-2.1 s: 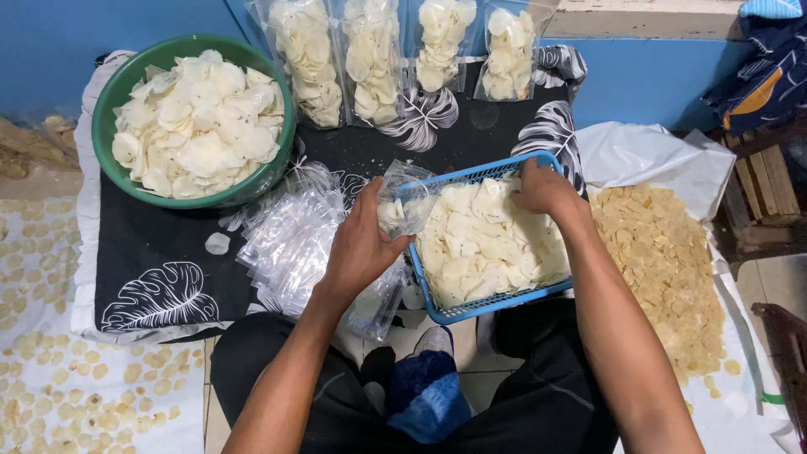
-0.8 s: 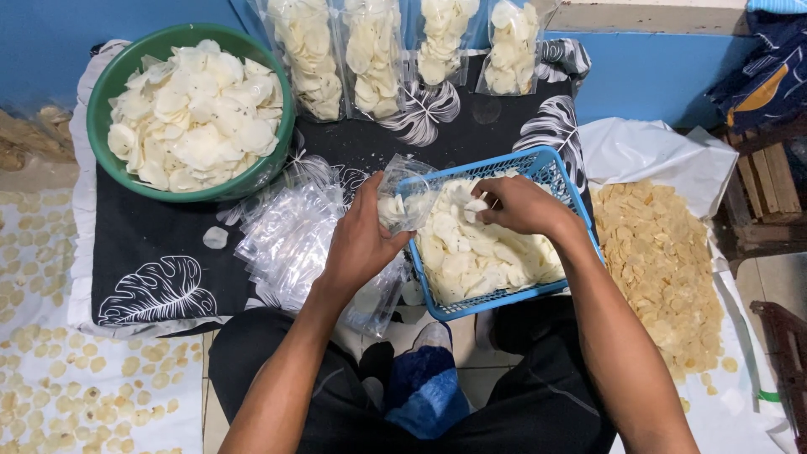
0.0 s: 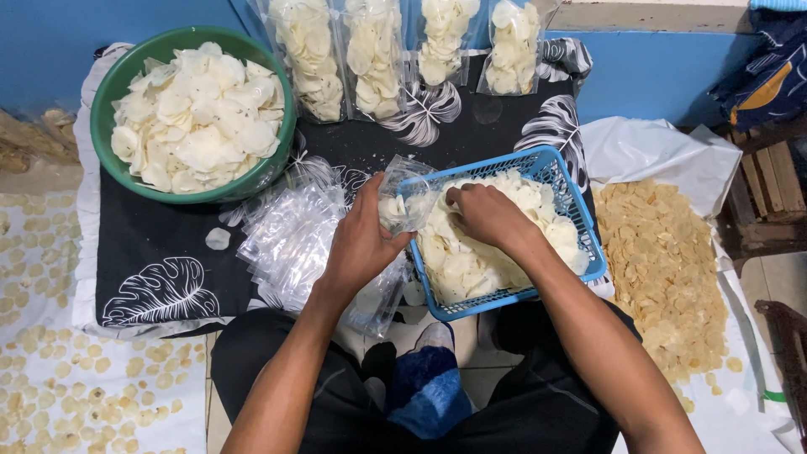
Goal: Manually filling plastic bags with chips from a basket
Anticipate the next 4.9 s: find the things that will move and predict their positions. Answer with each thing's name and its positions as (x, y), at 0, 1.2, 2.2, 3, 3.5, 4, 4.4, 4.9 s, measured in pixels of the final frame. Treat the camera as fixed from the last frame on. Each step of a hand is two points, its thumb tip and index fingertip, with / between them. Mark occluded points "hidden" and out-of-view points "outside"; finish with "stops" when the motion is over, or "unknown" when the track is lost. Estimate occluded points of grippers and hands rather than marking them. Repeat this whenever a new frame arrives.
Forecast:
right hand: (457, 218)/(454, 207) (485, 161)/(481, 159) (461, 211)/(457, 210) (450, 163)/(439, 158) (441, 219)/(442, 215) (449, 212)/(446, 209) (434, 221)/(440, 221) (431, 175)/(423, 163)

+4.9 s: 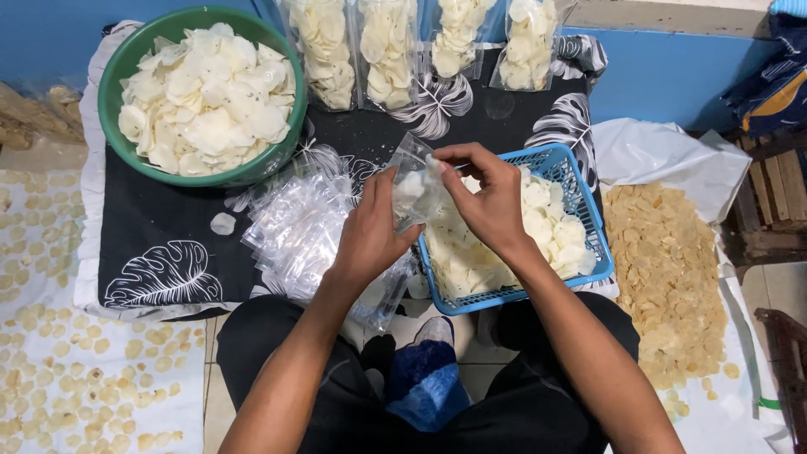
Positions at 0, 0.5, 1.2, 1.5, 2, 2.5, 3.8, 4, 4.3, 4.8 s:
right hand: (443, 168)/(436, 155) (487, 165)/(483, 151) (498, 209)/(497, 208) (490, 207)/(488, 207) (446, 162)/(458, 162) (449, 167)/(446, 171) (469, 218)/(472, 219) (473, 209)/(471, 209) (477, 202)/(468, 203) (459, 217)/(452, 204)

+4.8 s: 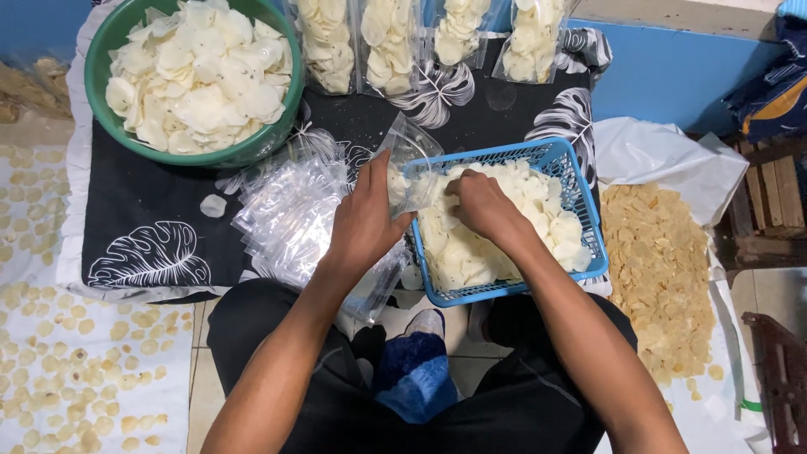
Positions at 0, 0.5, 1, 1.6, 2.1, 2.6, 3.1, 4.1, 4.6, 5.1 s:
right hand: (458, 210)/(450, 197) (463, 147)/(469, 143) (438, 150)/(420, 140) (459, 221)/(467, 222) (467, 203)/(465, 191) (451, 240)/(443, 224) (468, 185)/(465, 174) (452, 144)/(437, 123) (540, 171)/(536, 164) (479, 221)/(503, 183)

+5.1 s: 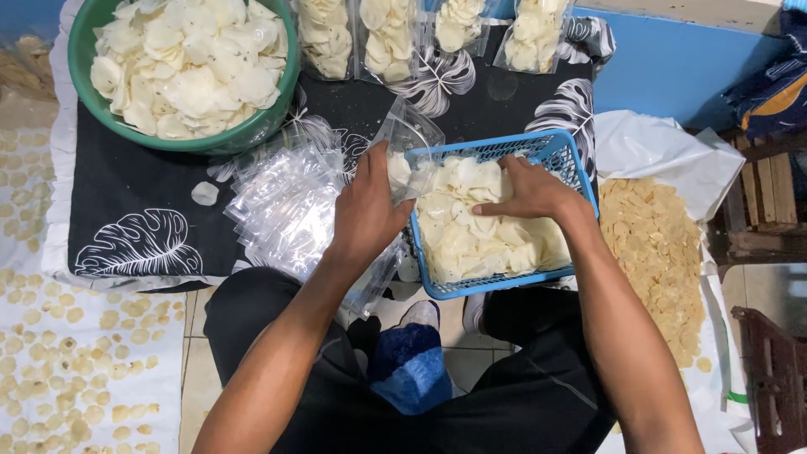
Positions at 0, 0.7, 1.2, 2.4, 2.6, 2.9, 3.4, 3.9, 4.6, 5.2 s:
thin white chip: hidden hidden hidden hidden (438, 237) (468, 141) hidden hidden hidden hidden
right hand: (478, 212)/(503, 173) (468, 245)/(468, 167) (484, 205)/(483, 173) (451, 237)/(450, 228) (449, 236)/(453, 231) (484, 153)/(486, 140) (472, 141)/(468, 114) (515, 195)/(515, 187) (493, 185)/(491, 179) (474, 207)/(469, 186)

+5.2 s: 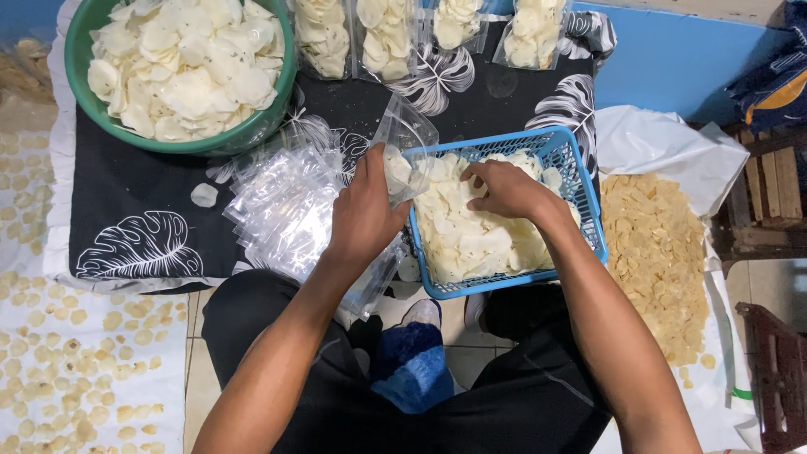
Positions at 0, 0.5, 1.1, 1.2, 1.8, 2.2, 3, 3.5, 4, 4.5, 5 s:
clear plastic zip bag: (405, 150) (391, 150) (377, 166) (379, 165) (346, 130) (378, 145) (390, 150) (390, 150) (393, 150) (397, 164) (385, 151)
round white chip: hidden (438, 127) (386, 155) (387, 148) hidden hidden hidden hidden hidden hidden hidden
small bunch of white chips: hidden hidden hidden hidden hidden hidden (456, 167) (467, 110) (411, 150) hidden hidden
left hand: (404, 201)/(383, 146) (400, 198)/(369, 144) (386, 202)/(367, 160) (383, 207)/(370, 162) (365, 167)/(327, 126) (389, 190)/(361, 143) (396, 201)/(373, 153) (394, 202)/(373, 152) (412, 210)/(372, 134) (405, 201)/(377, 130) (395, 183)/(361, 128)
right hand: (474, 205)/(469, 184) (446, 124)/(447, 108) (392, 145)/(394, 146) (398, 141)/(396, 138) (464, 121)/(468, 122) (457, 194)/(457, 170) (469, 174)/(468, 171) (485, 108)/(479, 96) (425, 139)/(411, 131) (430, 151)/(413, 141) (482, 128)/(466, 111)

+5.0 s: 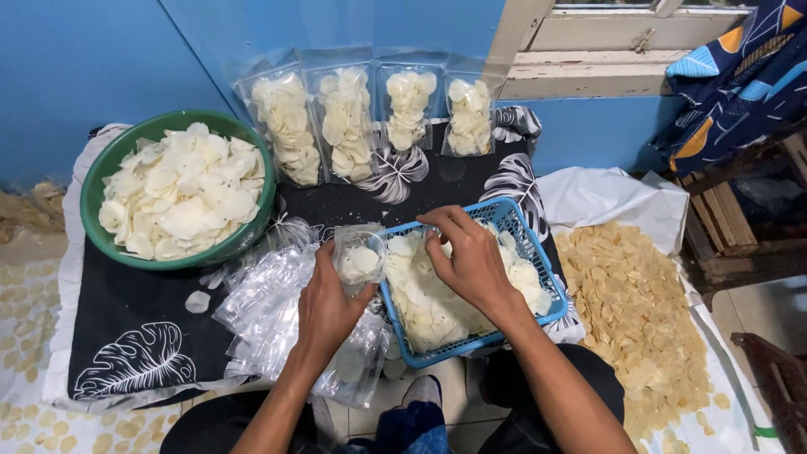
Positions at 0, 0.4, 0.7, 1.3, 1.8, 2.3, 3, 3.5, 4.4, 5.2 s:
clear plastic zip bag: (359, 259) (371, 258) (371, 257) (370, 254) (376, 256) (378, 257) (366, 249) (365, 255) (367, 259) (373, 260)
left hand: (371, 285)/(336, 243) (385, 293)/(348, 242) (397, 293)/(336, 234) (382, 287)/(330, 237) (382, 289)/(346, 240) (382, 289)/(348, 238) (378, 282)/(325, 230) (397, 292)/(337, 235) (380, 288)/(340, 243) (379, 287)/(343, 241)
right hand: (434, 232)/(419, 220) (428, 284)/(430, 255) (431, 268)/(427, 264) (434, 257)/(440, 260) (436, 210)/(426, 205) (402, 229)/(395, 228) (421, 225)/(408, 216) (437, 335)/(421, 263) (451, 250)/(454, 253) (423, 246)/(424, 224)

